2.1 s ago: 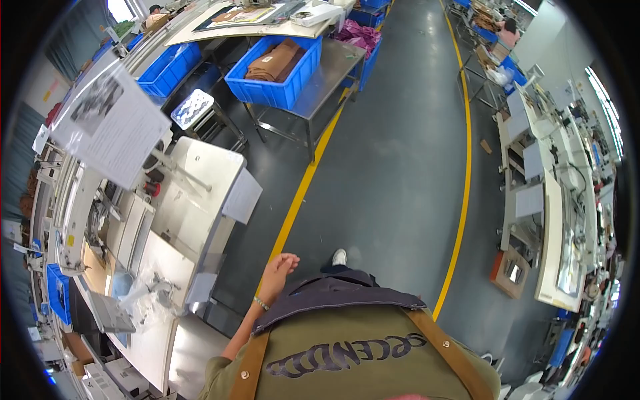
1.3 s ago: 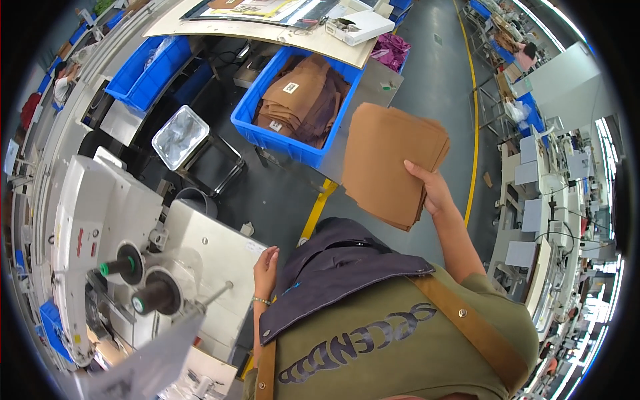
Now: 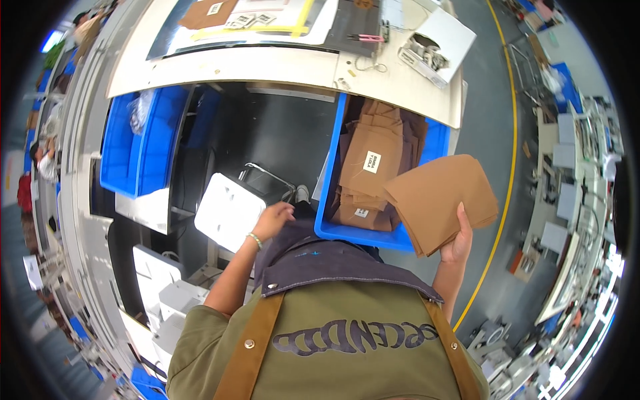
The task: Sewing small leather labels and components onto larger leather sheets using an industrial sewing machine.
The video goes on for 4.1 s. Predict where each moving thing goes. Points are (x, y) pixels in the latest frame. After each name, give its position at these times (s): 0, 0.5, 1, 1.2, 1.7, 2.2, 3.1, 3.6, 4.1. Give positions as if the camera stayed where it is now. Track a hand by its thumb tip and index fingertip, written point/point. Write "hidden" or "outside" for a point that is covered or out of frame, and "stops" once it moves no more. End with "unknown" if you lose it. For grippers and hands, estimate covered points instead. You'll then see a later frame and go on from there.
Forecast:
stack of brown leather sheets: (441, 203) (427, 235) (399, 140) (379, 61) outside outside stops
left hand: (289, 210)/(291, 209) (267, 162)/(269, 161) (245, 71)/(251, 59) (250, 89)/(259, 72) (257, 88)/(264, 74) (266, 58)/(278, 49) (423, 77)/(433, 60) (430, 84)/(432, 68) (435, 82)/(420, 74)
right hand: (464, 204)/(461, 194) (442, 239)/(442, 228) (427, 155)/(429, 154) (408, 62)/(413, 69) (373, 1)/(371, 4) (387, 44)/(401, 45) (432, 83)/(448, 86) stops

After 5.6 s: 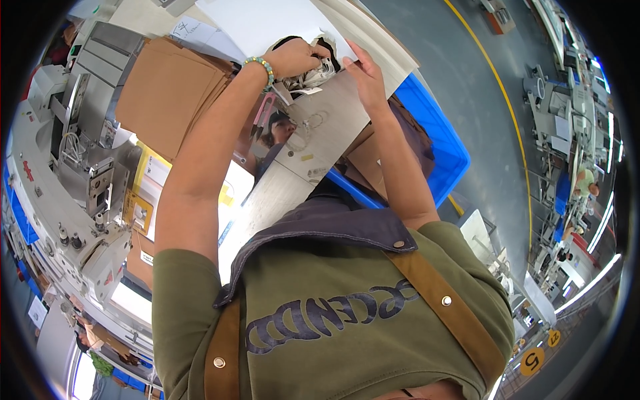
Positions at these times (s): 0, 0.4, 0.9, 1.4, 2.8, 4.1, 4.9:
left hand: (318, 68)/(331, 62) (286, 81)/(315, 65) (251, 234)/(256, 216) (252, 229)/(254, 211) (278, 239)/(275, 212) (271, 231)/(268, 206) (276, 219)/(273, 200)
right hand: (342, 60)/(343, 41) (338, 70)/(342, 50) (345, 193)/(349, 191) (345, 208)/(346, 206) (311, 188)/(322, 178) (282, 179)/(283, 167) (301, 169)/(302, 160)

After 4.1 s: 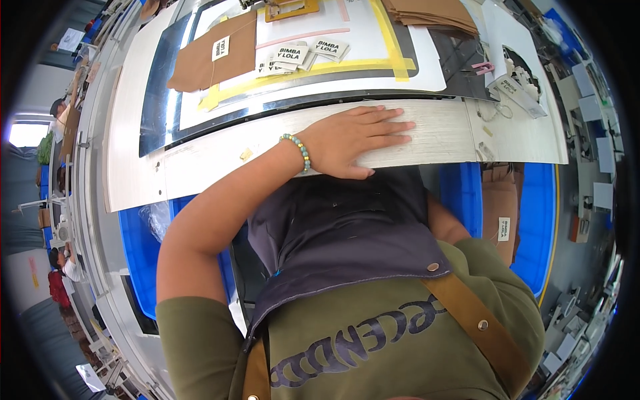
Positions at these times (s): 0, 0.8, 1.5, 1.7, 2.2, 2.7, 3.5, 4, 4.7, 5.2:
left hand: (369, 173)/(409, 137) (379, 174)/(408, 146) (266, 237)/(270, 238) (272, 228)/(274, 231) (268, 227)/(269, 230) (247, 228)/(250, 240) (221, 55)/(220, 31) (209, 50)/(204, 39) (212, 47)/(210, 41) (286, 35)/(288, 27)
right hand: (378, 177)/(383, 172) (404, 184)/(406, 181) (442, 206)/(442, 204) (421, 129)/(408, 142) (413, 73)/(389, 76) (384, 46)/(371, 40) (432, 33)/(428, 14) (430, 31)/(428, 23) (422, 29)/(422, 16) (427, 11)/(425, 8)

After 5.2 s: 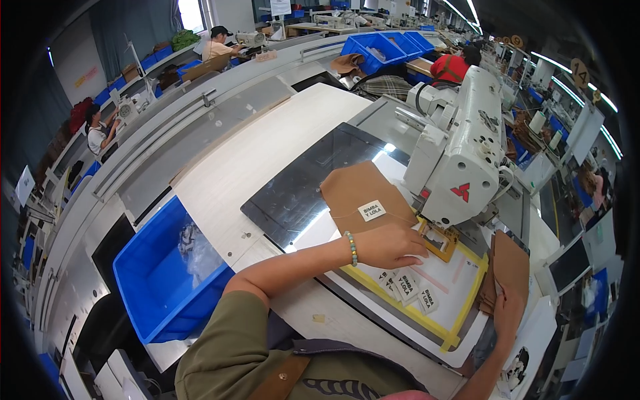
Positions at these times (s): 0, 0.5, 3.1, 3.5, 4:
brown leather sheet: (513, 268) (515, 263) (495, 251) (491, 251) (474, 267)
left hand: (417, 261)/(422, 253) (422, 255)/(424, 252) (464, 282)/(469, 274) (459, 281)/(467, 270) (426, 282)/(433, 280)
right hand: (503, 291)/(503, 286) (514, 286)/(511, 293) (504, 286)/(511, 274) (505, 288)/(513, 270) (477, 307)/(475, 299)

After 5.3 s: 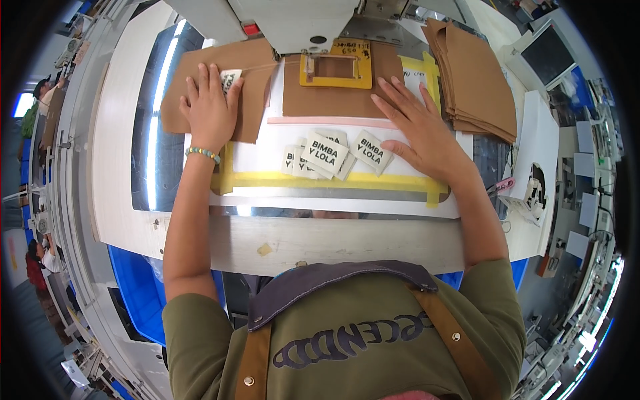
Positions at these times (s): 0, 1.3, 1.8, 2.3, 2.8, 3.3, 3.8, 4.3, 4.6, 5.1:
brown leather sheet: (340, 85) (341, 90) (333, 92) (333, 90) (345, 94) (331, 97) stops
left hand: (237, 83)/(211, 66) (275, 134)/(281, 101) (262, 124)/(272, 95) (268, 130)/(275, 104) (258, 128)/(271, 104) (239, 94)/(228, 64) (242, 101)/(216, 77) (240, 103)/(228, 75) (325, 161)/(337, 128) (355, 149)/(359, 115)
right hand: (381, 143)/(376, 96) (388, 149)/(384, 105) (392, 150)/(385, 107) (395, 152)/(386, 110) (500, 113)/(503, 89) (405, 155)/(406, 133) (381, 162)/(384, 153) (387, 161)/(384, 147) (393, 150)/(388, 141) (385, 140)/(386, 135)

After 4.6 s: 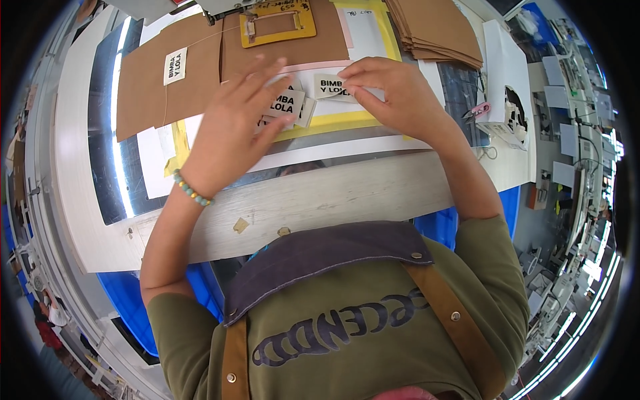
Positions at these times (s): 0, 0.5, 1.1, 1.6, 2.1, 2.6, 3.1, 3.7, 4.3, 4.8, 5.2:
white BIMBA Y LOLA label: (333, 87) (327, 81) (303, 13) (277, 26) (277, 26) (273, 27) (273, 27) (274, 26) (273, 20) (274, 15) (271, 13)
left hand: (283, 114)/(289, 77) (313, 94)/(310, 60) (268, 72)/(269, 51) (269, 68)/(266, 31) (260, 61)/(262, 35) (240, 59)/(239, 32) (245, 64)/(241, 38) (242, 65)/(237, 36) (238, 64)/(233, 36) (218, 67)/(212, 41) (232, 61)/(231, 30)
right hand: (355, 89)/(348, 82) (343, 78)/(344, 74) (331, 19)/(327, 14) (303, 45)/(301, 34) (299, 46)/(298, 28) (294, 47)/(274, 36) (295, 46)/(273, 34) (286, 47)/(272, 35) (284, 42)/(270, 28) (288, 36)/(280, 24) (372, 2)/outside

